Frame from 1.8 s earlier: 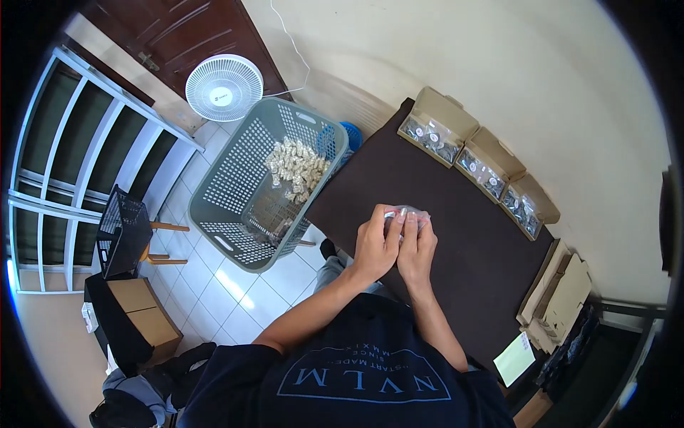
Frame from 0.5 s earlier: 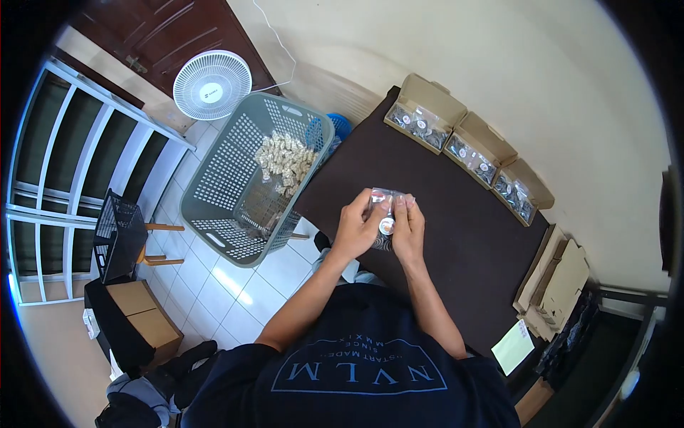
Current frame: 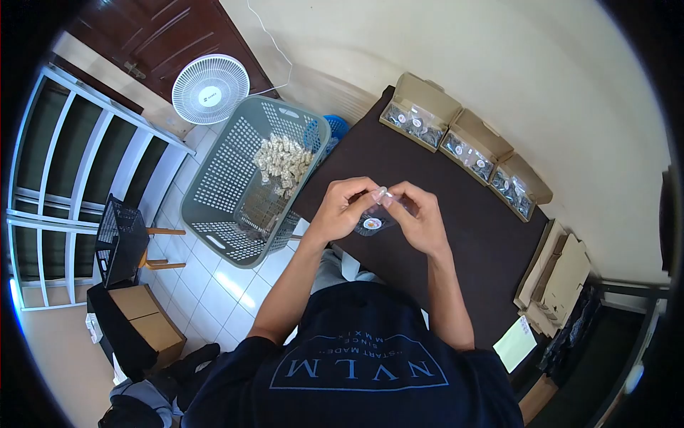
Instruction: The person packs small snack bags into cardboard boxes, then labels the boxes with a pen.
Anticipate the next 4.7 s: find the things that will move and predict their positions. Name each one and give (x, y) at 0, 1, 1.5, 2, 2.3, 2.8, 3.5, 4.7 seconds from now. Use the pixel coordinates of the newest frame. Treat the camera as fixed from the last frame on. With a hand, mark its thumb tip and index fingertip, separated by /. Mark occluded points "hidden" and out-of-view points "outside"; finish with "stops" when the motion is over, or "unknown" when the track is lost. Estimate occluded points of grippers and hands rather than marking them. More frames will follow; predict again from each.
clear zip snack bag with round label: (374, 216) (371, 217) (396, 200) (402, 207) (398, 217) (451, 181) (483, 158) (484, 167)
left hand: (379, 194)/(380, 199) (367, 181)/(368, 191) (387, 176)/(385, 168) (395, 215)/(389, 178) (392, 221)/(388, 193) (387, 208)/(384, 193) (350, 201)/(349, 200) (498, 190)/(503, 187)
right hand: (386, 200)/(386, 199) (405, 213)/(406, 215) (391, 207)/(391, 199) (407, 204)/(402, 203) (403, 225)/(401, 214) (452, 191)/(455, 187) (478, 155)/(484, 157) (540, 205)/(542, 211)

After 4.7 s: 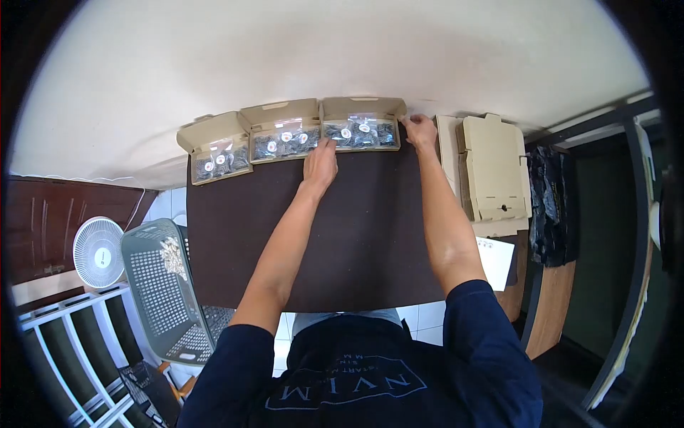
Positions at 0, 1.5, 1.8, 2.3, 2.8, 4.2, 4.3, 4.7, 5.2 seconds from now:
small cardboard box of snack bags: (361, 127) (342, 263) (341, 266) (341, 271) (342, 267) (337, 243) stops
left hand: (329, 154)/(334, 145) (296, 267)/(286, 260) (301, 256)/(301, 245) (299, 266)/(301, 253) (302, 286)/(307, 265) (322, 267)/(300, 237) (321, 272)/(302, 240) (315, 265)/(301, 236) (318, 259)/(295, 233)
right hand: (403, 118)/(413, 119) (382, 249)/(387, 235) (386, 245)/(391, 235) (383, 248)/(384, 241) (385, 277)/(382, 259) (346, 270)/(346, 246) (346, 271)/(346, 246) (345, 271)/(345, 246) (339, 269)/(345, 243)

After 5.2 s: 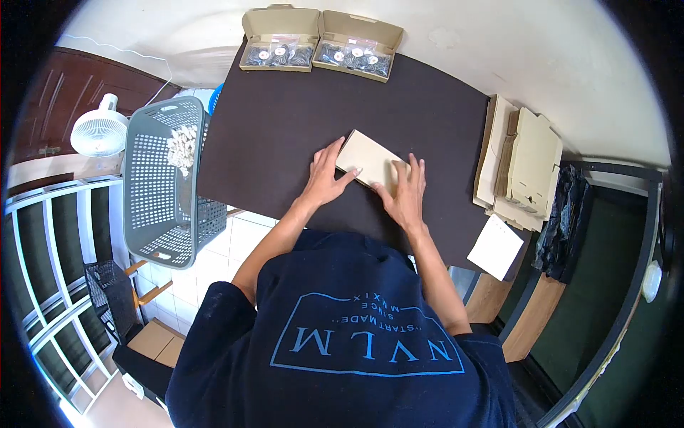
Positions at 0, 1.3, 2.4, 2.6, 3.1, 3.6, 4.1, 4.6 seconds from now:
left hand: (356, 172)/(341, 138) (364, 173)/(363, 148) (363, 172)/(362, 148) (364, 172)/(363, 147) (363, 172)/(362, 148) (363, 173)/(362, 147) (442, 211)/(446, 206) (461, 256)/(478, 245)
right hand: (374, 189)/(389, 165) (504, 233)/(510, 232) (505, 235)/(505, 236) (504, 234)/(503, 235) (507, 238)/(507, 237) (503, 235)/(504, 238) (494, 232)/(494, 234) (501, 235)/(502, 235)

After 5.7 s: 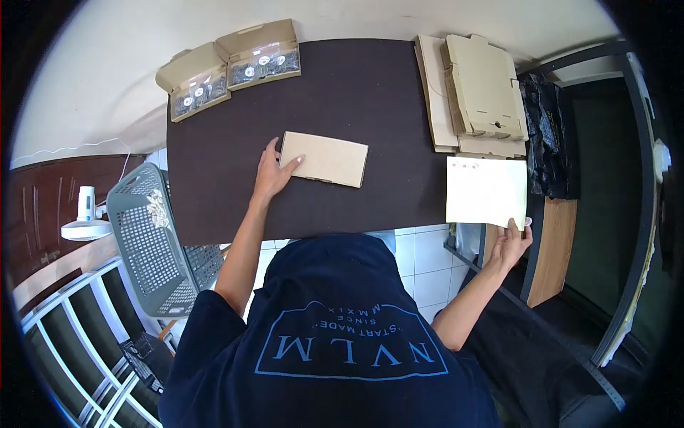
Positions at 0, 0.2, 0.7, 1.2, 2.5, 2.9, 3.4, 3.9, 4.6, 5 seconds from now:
pale sticker sheet: (486, 192) (475, 191) (426, 182) stops
round white sticker: (528, 221) (509, 222) (462, 195) (330, 163) stops
left hand: (299, 160)/(278, 142) (303, 164)/(279, 143) (306, 189)/(310, 145) (318, 185)/(310, 163) (319, 185)/(321, 170) (318, 182)/(320, 169) (318, 182)/(319, 168) (319, 188)/(323, 172) (318, 190)/(319, 175) (301, 180)/(290, 171)
right hand: (511, 221)/(525, 224) (491, 223)/(508, 225) (459, 195)/(468, 197) (332, 161)/(338, 161) (331, 160)/(338, 155) (328, 161)/(341, 153) (336, 159)/(343, 159) (332, 166)/(344, 161) (333, 162)/(347, 158) (355, 165)/(373, 151)

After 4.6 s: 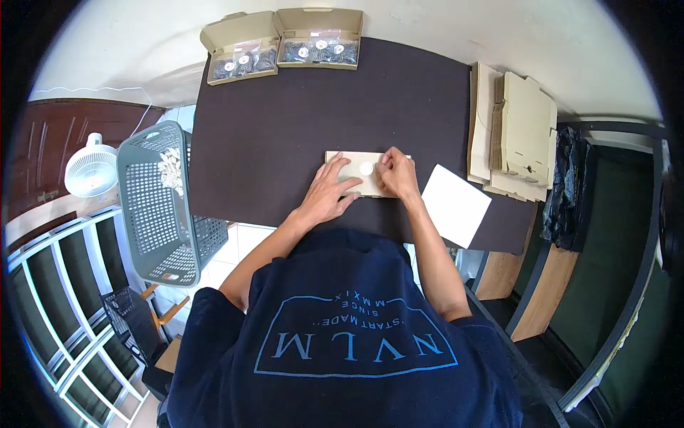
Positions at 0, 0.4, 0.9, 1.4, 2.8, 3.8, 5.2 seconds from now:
small cardboard box of snack bags: (368, 174) (368, 172) (430, 70) (440, 66) stops
small cardboard box of snack bags: (318, 43) (318, 43) (318, 43) (318, 43) (351, 151) stops
round white sticker: (367, 168) (366, 167) (431, 63) (441, 59) stops
left hand: (354, 192)/(359, 179) (337, 178)/(326, 165) (406, 76)/(393, 58) (385, 68)/(380, 57) (302, 148)/(291, 137) (311, 174)/(308, 160) (345, 186)/(351, 162)
right hand: (373, 168)/(387, 167) (392, 175)/(412, 165) (448, 75)/(463, 75) (444, 81)/(451, 80) (399, 123)/(398, 118) (402, 148)/(396, 137) (356, 190)/(363, 161)

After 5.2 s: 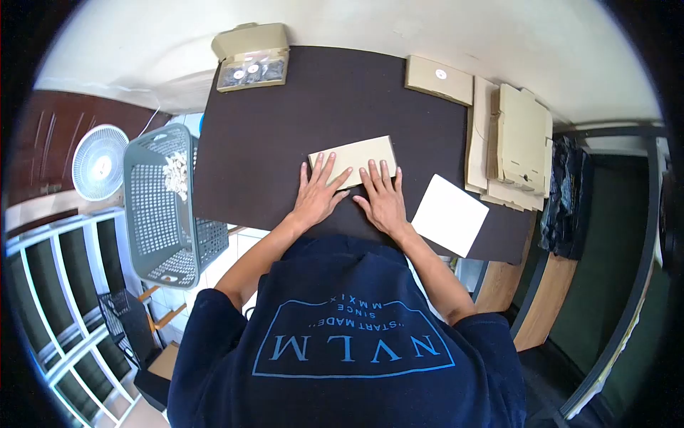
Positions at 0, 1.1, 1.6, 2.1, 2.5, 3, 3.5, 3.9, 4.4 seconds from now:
round white sticker: hidden hidden (454, 196) (474, 195) (395, 157) (345, 154) stops
left hand: (346, 193)/(352, 170) (416, 226)/(427, 211) (405, 236)/(425, 215) (404, 234)/(419, 215) (388, 227)/(391, 212) (327, 172)/(326, 178) (343, 156)/(344, 162) (341, 156)/(343, 157) (338, 159)/(340, 158)
right hand: (356, 197)/(364, 169) (452, 192)/(454, 191) (461, 194)/(460, 193) (476, 197)/(473, 196) (400, 162)/(400, 161) (348, 160)/(351, 159) (348, 162)/(351, 161) (350, 161)/(354, 159) (353, 150)/(355, 151)

